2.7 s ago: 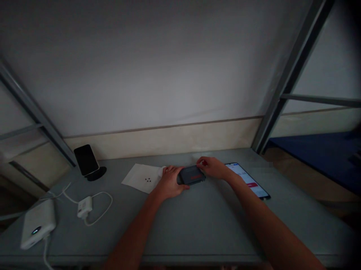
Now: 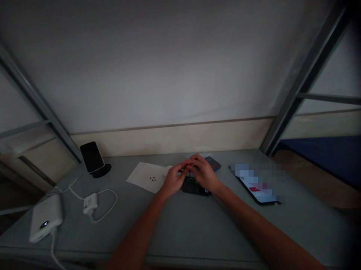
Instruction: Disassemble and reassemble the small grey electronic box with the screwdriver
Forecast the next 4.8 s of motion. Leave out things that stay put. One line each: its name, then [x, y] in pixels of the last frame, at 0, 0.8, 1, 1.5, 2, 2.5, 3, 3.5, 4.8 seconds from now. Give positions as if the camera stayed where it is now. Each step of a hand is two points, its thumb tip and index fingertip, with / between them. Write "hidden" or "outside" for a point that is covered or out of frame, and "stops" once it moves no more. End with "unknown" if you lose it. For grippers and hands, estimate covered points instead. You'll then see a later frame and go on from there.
small red screwdriver: [190, 166] [191, 164] [190, 165] [191, 163] [190, 164] [199, 172] [200, 171] [201, 172] [197, 168]
left hand: [189, 170]/[192, 167] [191, 170]/[193, 168] [192, 170]/[192, 169] [191, 170]/[192, 168] [192, 171]/[192, 170] [204, 178]/[203, 179] [204, 179]/[204, 178] [205, 179]/[203, 179] [198, 175]/[196, 173]
right hand: [190, 167]/[183, 165] [192, 165]/[186, 163] [190, 166]/[185, 165] [191, 165]/[185, 163] [190, 167]/[185, 163] [198, 175]/[197, 173] [200, 174]/[199, 172] [202, 174]/[199, 174] [197, 169]/[190, 166]

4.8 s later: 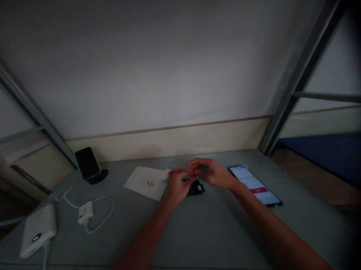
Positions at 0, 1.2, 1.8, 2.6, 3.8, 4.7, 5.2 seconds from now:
small red screwdriver: [195, 171] [195, 173] [192, 177] [199, 163] hidden hidden hidden
dark grey box base: [195, 190] [195, 190] [187, 203] [187, 198] hidden [187, 196] [187, 196]
green circuit board: [196, 186] [196, 187] [191, 195] [188, 189] [177, 177] [192, 156] [194, 154]
left hand: [197, 178]/[195, 176] [197, 176]/[194, 177] [190, 184]/[193, 184] [186, 179]/[187, 181] unknown
right hand: [195, 173]/[188, 169] [195, 174]/[191, 176] [191, 179]/[188, 180] [198, 160]/[191, 159] [179, 180]/[174, 176] [194, 160]/[194, 155] [196, 158]/[196, 153]

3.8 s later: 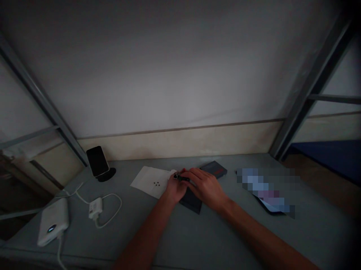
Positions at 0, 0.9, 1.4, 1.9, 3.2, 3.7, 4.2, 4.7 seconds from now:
dark grey box base: hidden [193, 198] [193, 198] [193, 198] [198, 208] [200, 204] [196, 202] [195, 202]
green circuit board: [184, 178] [199, 158] [201, 156] [201, 156] [194, 177] [195, 177] [197, 177] [200, 175]
right hand: [185, 182]/[180, 178] [201, 162]/[201, 157] [203, 160]/[203, 156] [203, 160]/[204, 155] [204, 168]/[204, 171] [197, 185]/[192, 172] [204, 186]/[196, 173] [205, 185]/[196, 166]

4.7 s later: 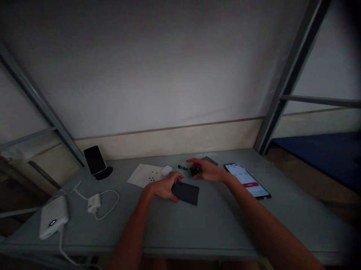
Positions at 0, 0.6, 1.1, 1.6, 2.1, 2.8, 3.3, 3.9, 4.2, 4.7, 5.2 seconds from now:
dark grey box base: [186, 193] [188, 184] [186, 182] [187, 184] [190, 185] [189, 184] [189, 185] [191, 185] [191, 185] [194, 186] [194, 186]
green circuit board: [191, 170] [194, 183] stops
left hand: [176, 205]/[182, 181] [187, 193]/[186, 171] [187, 193]/[186, 169] [186, 193]/[186, 168] [185, 195]/[186, 169] [187, 195]/[188, 171] [186, 196]/[188, 171] [186, 197]/[188, 171] [187, 198]/[187, 171] [147, 172]/[149, 169] [148, 173]/[150, 173]
right hand: [195, 178]/[187, 162] [199, 192]/[193, 180] [198, 194]/[192, 180] [199, 192]/[193, 183] [199, 192]/[194, 180] [199, 192]/[193, 178] [200, 192]/[193, 179] [200, 193]/[194, 177] [201, 193]/[194, 178] [201, 180]/[199, 171] [204, 179]/[199, 170]

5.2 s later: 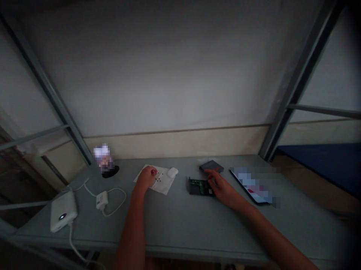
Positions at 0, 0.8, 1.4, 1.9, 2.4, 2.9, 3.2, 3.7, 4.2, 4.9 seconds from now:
small red screwdriver: [210, 178] [217, 171] [198, 153] [203, 156] [200, 161] [199, 161] [199, 162] [198, 162] [197, 163] [194, 166]
left hand: [154, 173]/[156, 173] [161, 167]/[162, 168] [195, 171]/[196, 171] [193, 172]/[191, 173] [195, 173]/[193, 174] [194, 171]/[190, 171] [194, 170]/[190, 172] [196, 175]/[195, 175] [195, 173]/[195, 181] [187, 181]/[192, 176]
right hand: [210, 181]/[205, 172] [218, 174]/[214, 172] [198, 154]/[193, 152] [202, 158]/[199, 156] [203, 157]/[200, 159] [202, 158]/[199, 160] [201, 158]/[199, 160] [197, 162]/[196, 163] [196, 164]/[195, 166] [195, 170]/[192, 175]

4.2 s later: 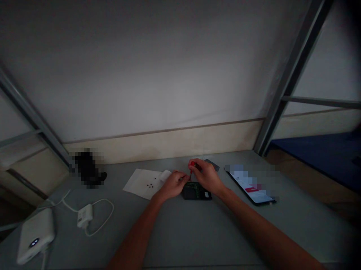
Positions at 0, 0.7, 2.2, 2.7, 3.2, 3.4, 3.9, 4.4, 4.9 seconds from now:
small red screwdriver: [192, 166] [189, 170] [189, 185] [194, 186] [192, 187] [193, 187] [193, 186] [193, 183] [193, 180]
dark grey box base: [196, 192] [196, 192] [189, 194] stops
green circuit board: [198, 189] [197, 189] hidden [188, 186] [187, 186] [187, 186] [188, 187] [191, 187] [194, 188]
left hand: [190, 177]/[190, 184] [181, 186]/[187, 180] stops
right hand: [191, 167]/[190, 169] [190, 174]/[187, 179] [189, 193]/[190, 192] [195, 192]/[194, 192] [193, 196]/[191, 194] [192, 195]/[191, 195] [195, 192]/[194, 191] [192, 192]/[192, 192] [192, 194]/[190, 193]

